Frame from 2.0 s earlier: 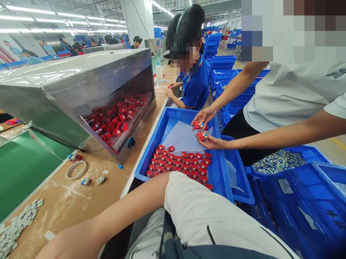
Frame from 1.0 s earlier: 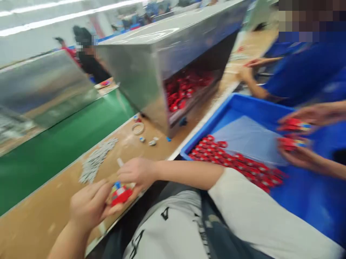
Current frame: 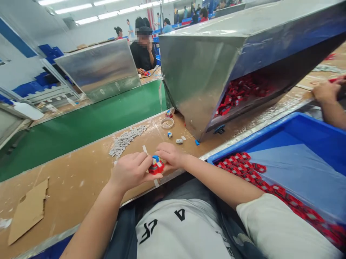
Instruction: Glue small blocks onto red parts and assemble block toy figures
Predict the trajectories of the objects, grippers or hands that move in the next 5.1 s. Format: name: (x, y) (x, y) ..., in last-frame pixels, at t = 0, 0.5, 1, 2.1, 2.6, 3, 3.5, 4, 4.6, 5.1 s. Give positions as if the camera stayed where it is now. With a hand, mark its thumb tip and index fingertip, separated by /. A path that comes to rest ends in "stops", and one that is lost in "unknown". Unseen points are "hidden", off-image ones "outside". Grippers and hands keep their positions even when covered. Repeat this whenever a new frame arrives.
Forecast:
red toy figure with blue and yellow blocks: (156, 166) (157, 150) (166, 147) (160, 144) (162, 141) (159, 140) (153, 142) (150, 144) (107, 126) (113, 116)
right hand: (155, 173)/(155, 158) (157, 151)/(152, 144) (157, 155)/(157, 142) (168, 133)/(153, 145) (168, 128)/(148, 145) (154, 131)/(151, 141) (155, 148)/(154, 140) (155, 147)/(153, 141) (155, 151)/(157, 154) (156, 150)/(159, 155)

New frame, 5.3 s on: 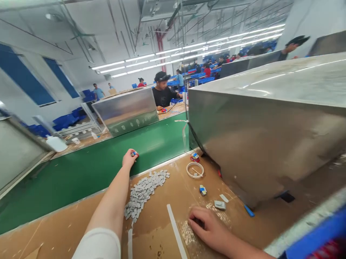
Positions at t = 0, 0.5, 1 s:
red toy figure with blue and yellow blocks: (134, 154) (141, 148) (141, 148)
left hand: (138, 156)/(135, 152) (142, 152)/(139, 145) (135, 230)/(134, 217)

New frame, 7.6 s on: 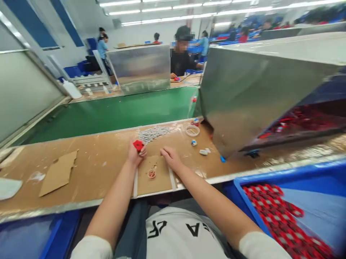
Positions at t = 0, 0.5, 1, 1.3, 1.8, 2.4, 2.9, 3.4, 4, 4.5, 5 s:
red plastic toy part: (138, 146) (148, 143) (149, 146) (148, 147) (149, 145) (151, 145) stops
thin wooden glue stick: (154, 170) (153, 169) (154, 167) (154, 167) (154, 169) (155, 167) (155, 168) (158, 160) (161, 146) (162, 146) (156, 163)
left hand: (131, 132)/(140, 143) (155, 147)/(150, 139) (153, 148)/(152, 143) (149, 141)/(149, 145) (155, 147)/(151, 141) (157, 150)/(153, 141) (158, 150)/(154, 142) (158, 151)/(155, 143) stops
right hand: (160, 149)/(164, 156) (152, 168)/(161, 170) (153, 167)/(162, 169) (155, 166)/(164, 167) (152, 168)/(159, 170) (153, 167)/(164, 168) (154, 166)/(165, 168) (160, 154)/(168, 160) (165, 142)/(169, 150) (164, 143)/(169, 150) (158, 159)/(166, 163)

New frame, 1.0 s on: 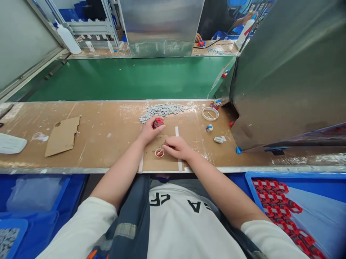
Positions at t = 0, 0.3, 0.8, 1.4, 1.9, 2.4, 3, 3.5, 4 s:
thin wooden glue stick: (163, 147) (163, 147) (162, 149) (164, 148) (165, 149) (170, 140) (174, 126) (174, 126) (167, 144)
left hand: (164, 127)/(163, 121) (160, 118)/(159, 122) (166, 126)/(161, 118) (168, 129)/(163, 119) stops
right hand: (162, 147)/(171, 150) (164, 146)/(174, 149) (160, 147)/(168, 150) (162, 147)/(173, 150) (163, 146)/(175, 150) (172, 135)/(180, 142) (179, 122)/(181, 132) (177, 123)/(181, 132) (170, 139)/(177, 145)

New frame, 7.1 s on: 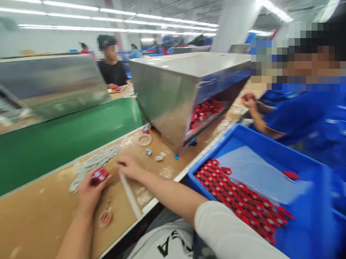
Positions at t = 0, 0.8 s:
right hand: (111, 167)/(117, 171) (105, 176)/(116, 178)

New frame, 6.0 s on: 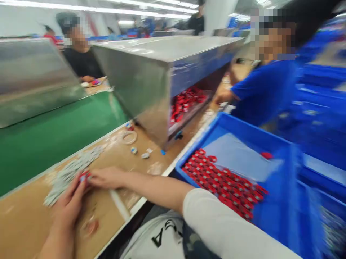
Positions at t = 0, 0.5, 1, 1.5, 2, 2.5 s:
red plastic toy part: (84, 178) (87, 185) (87, 185) (86, 186) (67, 191) (68, 192)
left hand: (88, 177)/(85, 166) (82, 189)/(86, 177) (83, 187)/(86, 176) (82, 187)/(87, 177) (62, 195)/(66, 179) (79, 194)/(70, 182)
right hand: (85, 188)/(89, 185) (91, 185)/(95, 186) (91, 186)/(95, 185) (90, 187)/(94, 188) (78, 232)/(99, 215) (80, 210)/(97, 204)

